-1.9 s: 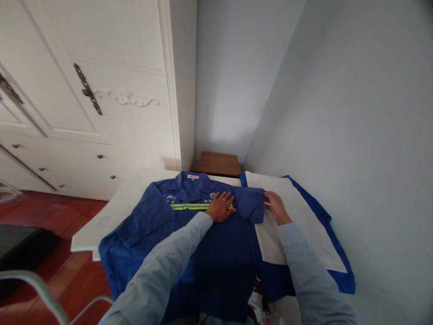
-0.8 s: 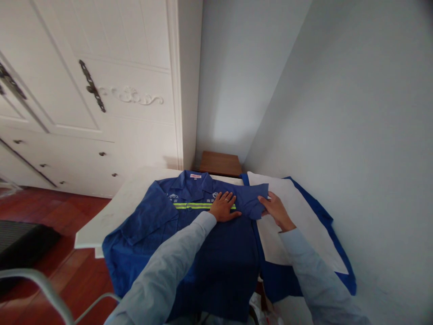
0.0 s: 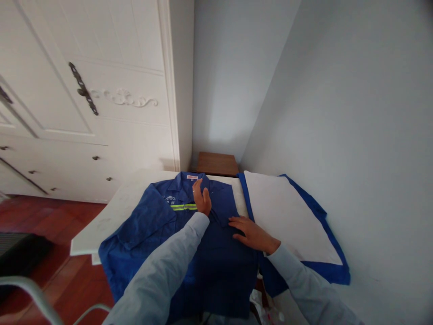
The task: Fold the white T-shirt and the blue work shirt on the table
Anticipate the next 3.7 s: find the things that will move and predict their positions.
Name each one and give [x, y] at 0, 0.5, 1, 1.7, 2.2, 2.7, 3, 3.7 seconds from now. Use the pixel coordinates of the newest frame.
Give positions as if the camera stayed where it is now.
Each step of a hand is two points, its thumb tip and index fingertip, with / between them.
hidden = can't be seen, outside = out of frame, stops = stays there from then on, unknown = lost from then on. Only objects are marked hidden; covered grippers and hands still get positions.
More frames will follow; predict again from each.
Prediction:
blue work shirt: [191, 242] [192, 241] [193, 241] [193, 242] [196, 242] [194, 242] [195, 241] [184, 250]
left hand: [205, 188]/[205, 179] [228, 203]/[228, 193] [221, 201]/[225, 199] [186, 193]/[179, 184] [175, 181]/[176, 180] [169, 194]/[168, 187] [169, 194]/[167, 185] [201, 209]/[205, 202]
right hand: [233, 236]/[226, 224] [220, 193]/[221, 185] [220, 191]/[222, 187] [218, 196]/[224, 188] [220, 192]/[227, 185] [206, 195]/[211, 185] [209, 195]/[212, 186] [198, 277]/[191, 269]

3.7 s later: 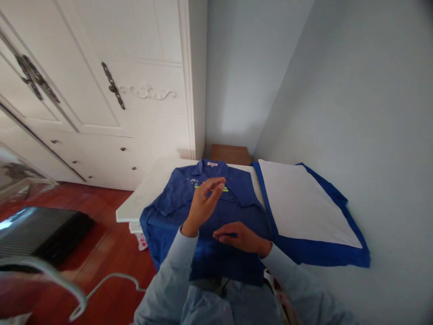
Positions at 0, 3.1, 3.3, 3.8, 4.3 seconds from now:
blue work shirt: [206, 221] [207, 215] [216, 212] [225, 187] [219, 191]
left hand: [222, 184]/[225, 180] [98, 244]/[97, 230] [130, 207]/[121, 189] [157, 143]/[154, 145] [179, 165]/[173, 162]
right hand: [220, 242]/[212, 237] [314, 227]/[300, 221] [298, 212]/[296, 200] [288, 158]/[288, 158] [245, 165]/[248, 165]

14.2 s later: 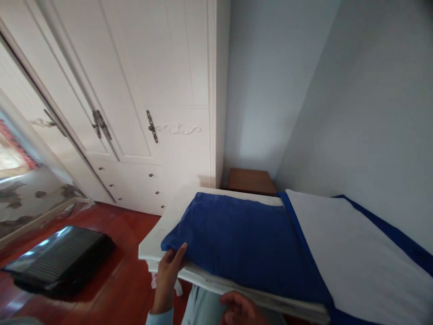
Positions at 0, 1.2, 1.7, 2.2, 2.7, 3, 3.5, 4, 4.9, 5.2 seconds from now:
blue work shirt: [240, 239] [220, 229] [216, 229] [250, 248] [347, 278] [417, 269] [407, 245] [384, 248] [349, 261] [348, 264]
left hand: [187, 244]/[183, 249] [169, 243]/[166, 235] [164, 236]/[164, 229] [182, 240]/[179, 235] [225, 226]/[216, 219] [262, 198]/[258, 193] [303, 166]/[304, 164] [307, 200]/[304, 193] [313, 214]/[300, 203] [301, 213]/[297, 207]
right hand: [226, 317]/[218, 306] [271, 217]/[264, 222] [253, 204]/[254, 204] [290, 219]/[276, 210] [390, 244]/[363, 228] outside outside outside [330, 217]/[335, 212] [330, 217]/[334, 212]

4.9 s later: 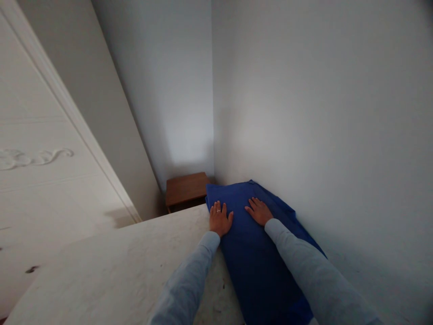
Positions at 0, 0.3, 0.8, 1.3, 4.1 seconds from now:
blue work shirt: [257, 248] [258, 252] [263, 257] [264, 264] [252, 254]
left hand: [232, 212]/[224, 203] [224, 216]/[222, 209] [221, 264]/[220, 249] [219, 270]/[220, 256] [210, 317]/[217, 302]
right hand: [246, 207]/[249, 200] [245, 207]/[249, 200] [235, 212]/[238, 204] [249, 296]/[245, 265] outside

